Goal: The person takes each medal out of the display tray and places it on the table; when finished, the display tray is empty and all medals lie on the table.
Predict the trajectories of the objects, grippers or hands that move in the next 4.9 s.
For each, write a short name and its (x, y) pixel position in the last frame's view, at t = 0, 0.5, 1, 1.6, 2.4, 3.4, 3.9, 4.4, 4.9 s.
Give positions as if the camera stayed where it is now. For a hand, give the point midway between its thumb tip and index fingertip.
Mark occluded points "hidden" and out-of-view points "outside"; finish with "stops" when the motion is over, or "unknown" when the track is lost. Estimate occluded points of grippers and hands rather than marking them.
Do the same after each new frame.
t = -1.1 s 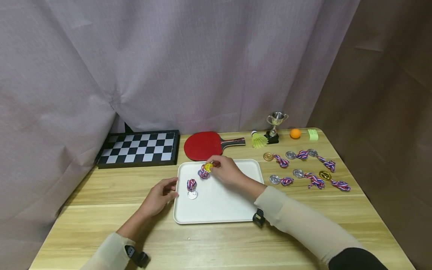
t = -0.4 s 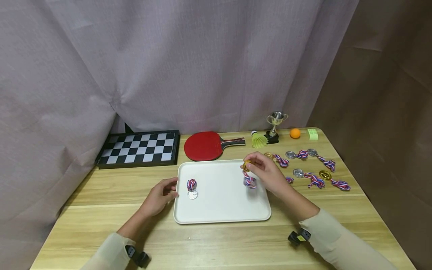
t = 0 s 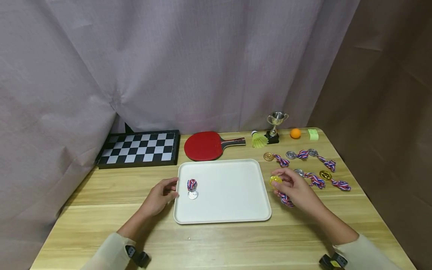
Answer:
gold medal with striped ribbon: (279, 187) (285, 200) (283, 201) (284, 201) hidden (287, 203) stops
silver medal with striped ribbon: (192, 189) (192, 189) (192, 189) (192, 189) (192, 189) (194, 192) (195, 191) (200, 186) (228, 187)
right hand: (278, 177) (284, 195) (283, 196) (284, 195) (238, 189) (199, 193) (202, 194) (205, 188) (229, 185)

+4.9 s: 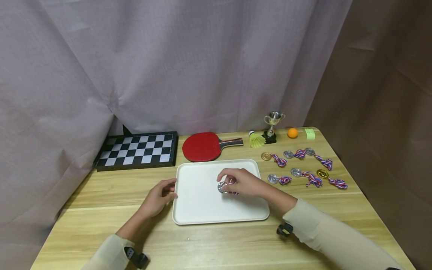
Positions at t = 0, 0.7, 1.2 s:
silver medal with striped ribbon: (226, 187) (300, 193) (307, 201)
right hand: (228, 185) (298, 185) (309, 196)

